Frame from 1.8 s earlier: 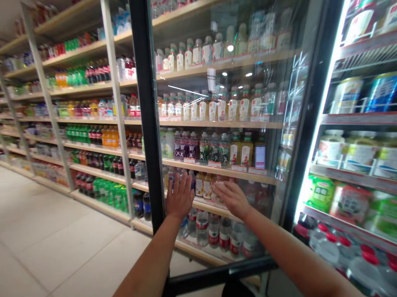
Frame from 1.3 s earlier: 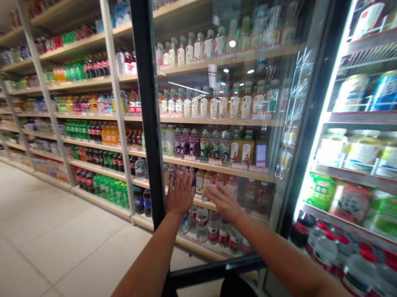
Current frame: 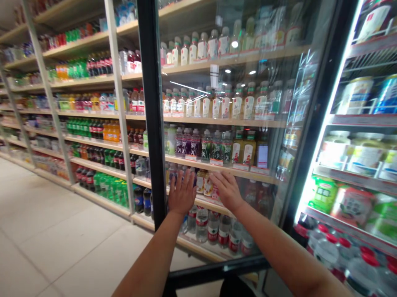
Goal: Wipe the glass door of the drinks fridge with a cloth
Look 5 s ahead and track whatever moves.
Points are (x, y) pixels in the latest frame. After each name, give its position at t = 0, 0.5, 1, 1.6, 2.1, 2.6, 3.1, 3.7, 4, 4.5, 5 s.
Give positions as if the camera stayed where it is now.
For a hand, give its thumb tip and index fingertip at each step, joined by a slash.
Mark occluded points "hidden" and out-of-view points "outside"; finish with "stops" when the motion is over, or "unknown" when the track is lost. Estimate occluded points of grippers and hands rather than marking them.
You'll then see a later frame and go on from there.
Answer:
small crumpled whitish cloth: (212, 177) (210, 174) (206, 171) (208, 165) (223, 161) (230, 173) (236, 181) (260, 165) (253, 166) (227, 143) (182, 140)
right hand: (215, 189)/(208, 181) (216, 180)/(207, 172) (210, 177)/(202, 169) (213, 175)/(204, 167) (227, 172)/(218, 163) (236, 178)/(228, 171) (244, 184)/(234, 179) (261, 175)/(254, 167) (257, 173)/(248, 166) (232, 154)/(221, 145) (186, 148)/(176, 141)

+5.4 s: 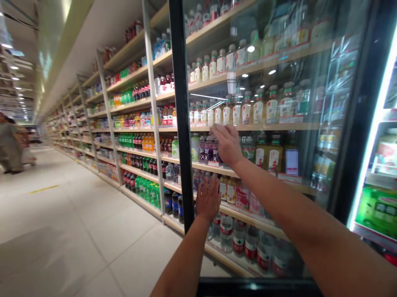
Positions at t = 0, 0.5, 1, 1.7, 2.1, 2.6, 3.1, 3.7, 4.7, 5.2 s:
small crumpled whitish cloth: (215, 131) (242, 143) (275, 150) (265, 130) (245, 134) (226, 126) (220, 116) (254, 139) (319, 177) (278, 176)
right hand: (216, 139)/(207, 131) (251, 143)/(239, 138) (281, 157)/(272, 148) (274, 130)/(270, 119) (253, 134)/(245, 125) (233, 129)/(222, 120) (225, 123)/(216, 113) (256, 146)/(247, 136) (322, 181)/(321, 170) (284, 185)/(278, 173)

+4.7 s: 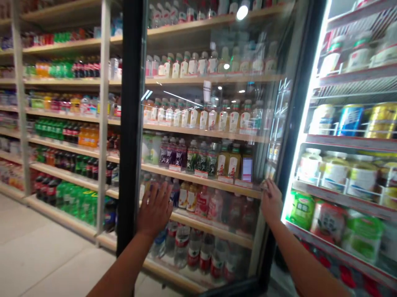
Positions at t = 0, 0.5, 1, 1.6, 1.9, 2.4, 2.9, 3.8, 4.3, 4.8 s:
small crumpled whitish cloth: (265, 186) (234, 184) (205, 183) (175, 197) (195, 174) (196, 187) (187, 187) (169, 187) (188, 160) (219, 127)
left hand: (174, 202)/(170, 187) (173, 202)/(171, 188) (172, 206)/(172, 191) (171, 206)/(172, 191) (172, 210)/(172, 193) (172, 209)/(172, 192) (162, 222)/(161, 208) (163, 225)/(163, 210) (159, 225)/(161, 209) (170, 187)/(168, 170)
right hand: (266, 189)/(266, 179) (237, 194)/(233, 181) (207, 196)/(202, 184) (185, 200)/(172, 192) (195, 187)/(191, 175) (203, 191)/(197, 181) unknown

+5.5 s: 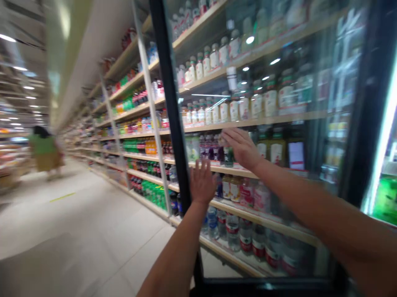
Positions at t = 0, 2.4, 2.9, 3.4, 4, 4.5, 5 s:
small crumpled whitish cloth: (225, 136) (279, 108) (267, 92) (255, 75) (202, 156) (207, 154) (223, 156)
left hand: (213, 175)/(209, 160) (216, 175)/(210, 160) (217, 176)/(212, 161) (217, 176)/(212, 162) (213, 178)/(218, 167) (208, 159)/(213, 150) (221, 158)/(226, 150)
right hand: (233, 143)/(221, 133) (285, 116)/(276, 103) unknown

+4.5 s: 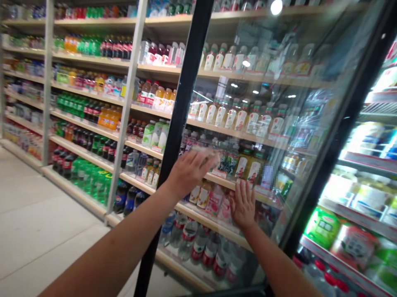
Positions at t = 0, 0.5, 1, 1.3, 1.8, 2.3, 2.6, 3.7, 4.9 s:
small crumpled whitish cloth: (210, 157) (224, 165) (234, 148) (228, 113) (226, 131) (215, 136) (214, 193) (202, 183) (223, 168)
left hand: (208, 163)/(219, 155) (221, 166)/(230, 159) (231, 154)/(241, 149) (221, 124)/(232, 117) (219, 142)/(230, 135) (209, 150)/(221, 141) (207, 189)/(218, 185) (199, 196)/(208, 187) (215, 174)/(225, 165)

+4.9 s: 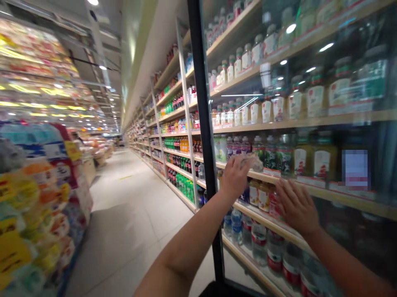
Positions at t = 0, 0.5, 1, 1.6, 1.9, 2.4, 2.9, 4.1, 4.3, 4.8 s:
small crumpled whitish cloth: (252, 163) (265, 173) (265, 154) (298, 130) (282, 169) (324, 173) (375, 162) (288, 187) (315, 178) (283, 180)
left hand: (246, 170)/(254, 160) (261, 180)/(265, 170) (247, 173)/(242, 157) stops
right hand: (276, 200)/(276, 185) (265, 185)/(266, 167) (284, 157)/(269, 148) (307, 140)/(297, 130) (301, 168)/(287, 160) (338, 183)/(324, 172) (368, 177)/(368, 166) (302, 193)/(285, 181) (320, 192)/(309, 176) (295, 189)/(281, 175)

